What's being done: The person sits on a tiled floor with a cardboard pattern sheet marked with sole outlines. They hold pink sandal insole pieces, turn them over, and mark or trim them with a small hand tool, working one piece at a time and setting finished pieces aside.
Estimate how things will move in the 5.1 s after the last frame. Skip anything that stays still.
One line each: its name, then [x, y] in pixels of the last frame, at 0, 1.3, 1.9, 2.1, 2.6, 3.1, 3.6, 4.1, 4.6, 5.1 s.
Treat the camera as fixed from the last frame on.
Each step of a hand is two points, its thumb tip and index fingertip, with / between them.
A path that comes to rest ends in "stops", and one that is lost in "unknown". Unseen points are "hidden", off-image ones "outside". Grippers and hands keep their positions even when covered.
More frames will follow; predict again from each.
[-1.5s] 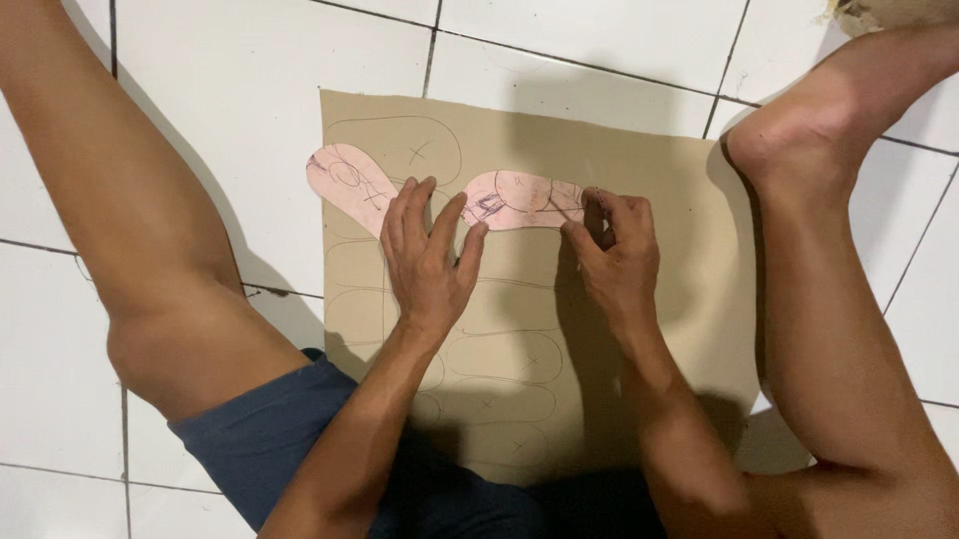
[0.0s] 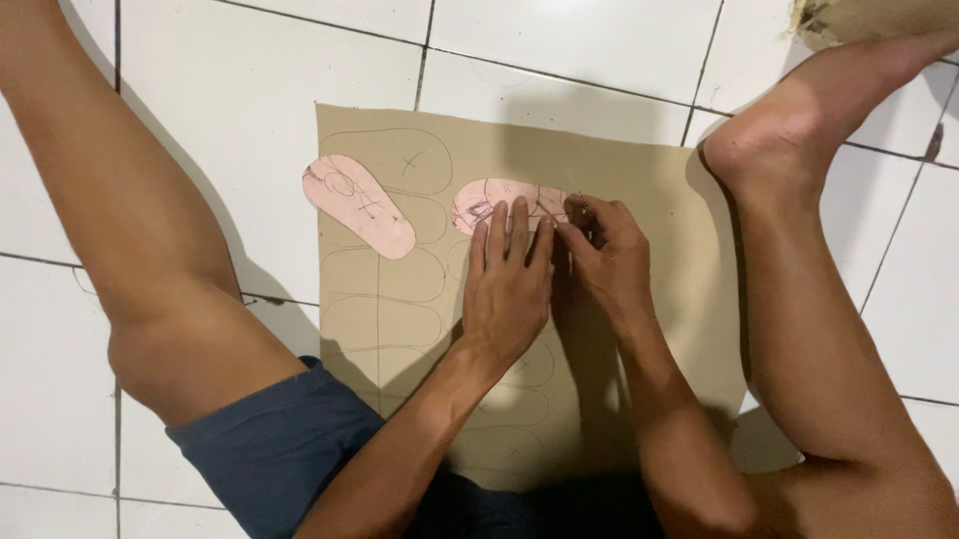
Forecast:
pink insole template marked 4: [514, 205] [529, 159] [520, 154] [522, 154] [519, 188] [513, 327] [534, 322] [537, 322] [534, 325] [507, 352]
thin white pen refill: [551, 216] [602, 140] [588, 163] [588, 171] [560, 240] [535, 303] [555, 312] [559, 322] stops
left hand: [548, 268]/[546, 222] [463, 168]/[463, 133] [483, 180]/[460, 141] [483, 181]/[460, 137] [500, 218]/[471, 169] [485, 372]/[471, 323] [444, 381]/[423, 332] [432, 374]/[408, 329] [434, 367]/[422, 330] [461, 379]/[467, 354]
right hand: [569, 219]/[576, 203] [573, 169]/[581, 149] [558, 183]/[583, 148] [556, 181]/[584, 143] [564, 212]/[583, 170] [532, 331]/[562, 280] [547, 338]/[586, 303] [551, 356]/[587, 310] [554, 353]/[576, 315] [558, 349]/[543, 340]

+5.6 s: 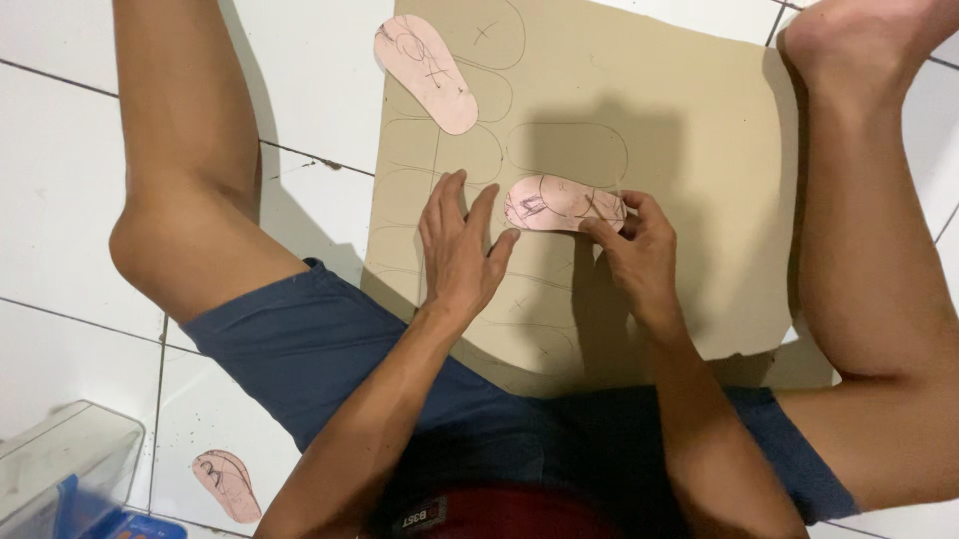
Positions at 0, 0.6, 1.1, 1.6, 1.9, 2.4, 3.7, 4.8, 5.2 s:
thin white pen refill: [596, 211] [584, 212] [579, 231] [583, 233] [583, 231] stops
left hand: [509, 235]/[491, 189] [507, 229]/[496, 193] [506, 228]/[499, 193] [507, 230]/[500, 193] [506, 228]/[499, 191] [505, 229]/[498, 192] [506, 226]/[500, 192] [505, 229]/[501, 192] [535, 245]/[550, 208]

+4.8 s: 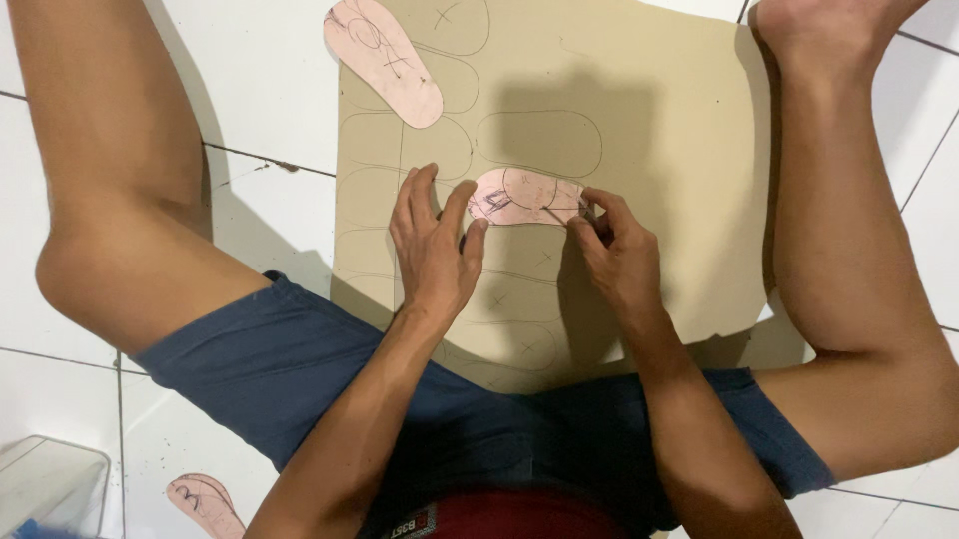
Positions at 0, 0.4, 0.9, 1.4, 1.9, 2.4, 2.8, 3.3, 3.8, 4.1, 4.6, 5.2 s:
thin white pen refill: [557, 219] [559, 216] [563, 221] [560, 222] [561, 222] [562, 222] [562, 223] [563, 224] [578, 221] [588, 219] [604, 216] [492, 172]
left hand: [480, 226]/[473, 187] [512, 240]/[526, 201] [550, 268]/[543, 209] [544, 265]/[541, 209] [551, 267]/[542, 210] [547, 266]/[544, 211] [542, 266]/[543, 209] [550, 269]/[543, 211] [549, 271]/[543, 211] [549, 270]/[545, 211] [550, 267]/[546, 210] [543, 266]/[543, 220]
right hand: [576, 220]/[588, 194] [574, 219]/[589, 192] [576, 220]/[590, 194] [576, 219]/[587, 192] [576, 219]/[588, 192] [575, 218]/[588, 193] [575, 218]/[590, 191] [575, 219]/[588, 193] [575, 223]/[587, 194] [576, 223]/[588, 191] [613, 193]/[605, 187] [473, 195]/[465, 186]

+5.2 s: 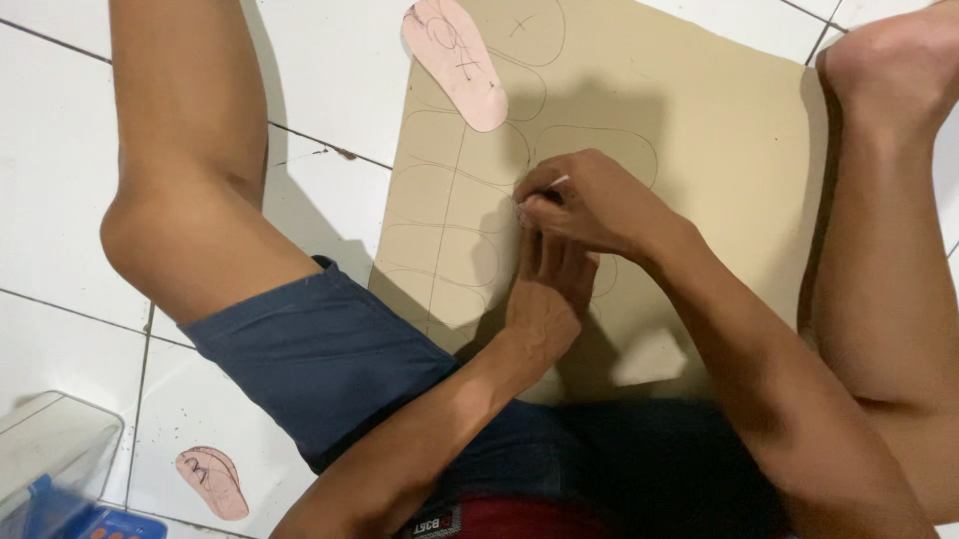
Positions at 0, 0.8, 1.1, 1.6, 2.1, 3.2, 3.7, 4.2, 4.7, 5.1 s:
pink insole template marked 4: [572, 212] [562, 213] [565, 215] [570, 218] [571, 213] [565, 215] [566, 217] [551, 219] [572, 208] [565, 216]
thin white pen refill: [551, 186] [585, 166] [539, 185] [551, 151] [593, 158] [522, 176] [534, 164] [605, 185] [679, 208] [537, 147]
left hand: [581, 283]/[588, 238] [579, 290]/[588, 227] [578, 290]/[588, 241] [576, 287]/[594, 228] [574, 293]/[591, 230] [588, 279]/[608, 229] [583, 280]/[605, 223] [582, 285]/[601, 235] [584, 278]/[595, 238] [583, 279]/[603, 223]
right hand: [530, 206]/[521, 196] [563, 177]/[547, 173] [527, 209]/[517, 201] [543, 180]/[535, 182] [569, 169]/[553, 163] [537, 195]/[556, 197] [543, 186]/[544, 191] [514, 188]/[531, 190] [645, 213]/[628, 209] [546, 171]/[556, 183]

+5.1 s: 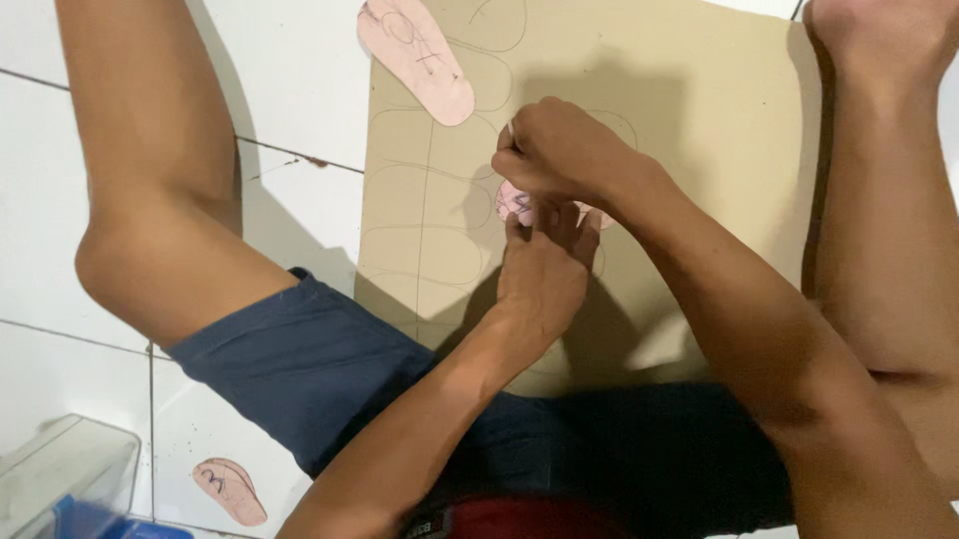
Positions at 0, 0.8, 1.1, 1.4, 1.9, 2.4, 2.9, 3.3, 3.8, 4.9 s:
thin white pen refill: [511, 135] [493, 235] [525, 311] [598, 307] [627, 274] [611, 279] [531, 305] [612, 175] [498, 163] hidden
left hand: [574, 267]/[590, 208] [597, 250]/[594, 231] [588, 225]/[601, 213] [581, 212]/[586, 210] [568, 223]/[585, 215] [566, 219]/[577, 215] [570, 219]/[582, 209] [578, 267]/[577, 237] [584, 261]/[590, 222] [578, 263]/[580, 240]
right hand: [522, 160]/[535, 171] [498, 276]/[491, 234] [526, 285]/[518, 249] [584, 285]/[578, 254] [623, 259]/[621, 221] [600, 271]/[584, 262] [540, 279]/[535, 261] [583, 174]/[568, 160] [506, 176]/[520, 179] [504, 187]/[523, 188]

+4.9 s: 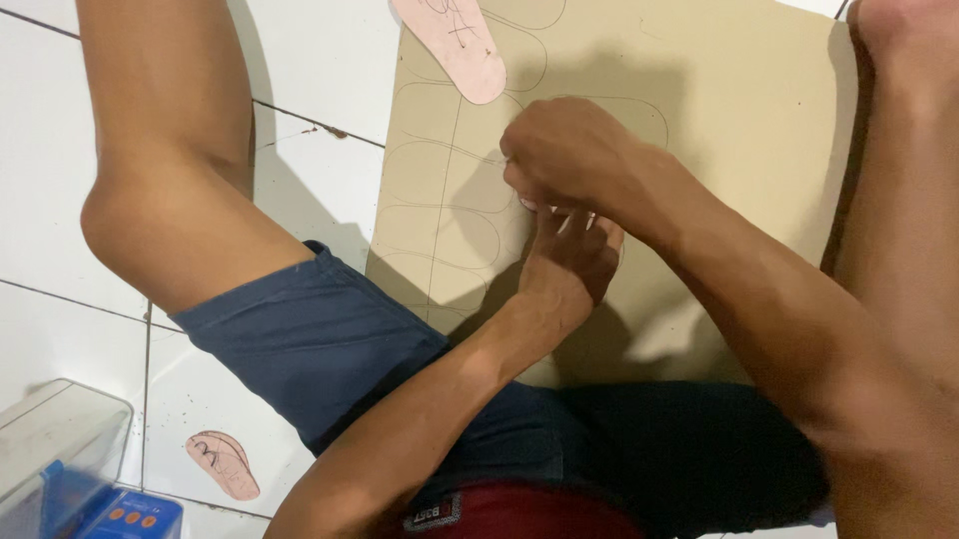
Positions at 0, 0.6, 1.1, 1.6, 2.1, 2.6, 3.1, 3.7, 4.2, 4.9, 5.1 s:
pink insole template marked 4: [566, 199] [571, 196] [575, 192] [581, 186] [581, 188] [601, 199] [616, 123] [604, 130] stops
thin white pen refill: hidden [511, 165] [582, 133] [562, 226] [545, 301] [691, 220] [698, 134] [670, 153] [669, 163] stops
left hand: [596, 255]/[598, 232] [597, 255]/[608, 218] [598, 252]/[612, 194] [604, 230]/[608, 224] [599, 212]/[610, 204] [570, 189]/[592, 171] [523, 129]/[519, 83] [549, 145]/[542, 117] stops
right hand: [529, 172]/[548, 175] [525, 188]/[532, 185] [566, 158]/[553, 152] [560, 306]/[553, 290] [549, 275]/[548, 247] [704, 204]/[681, 181] [654, 146]/[667, 126] [642, 167]/[674, 132] stops

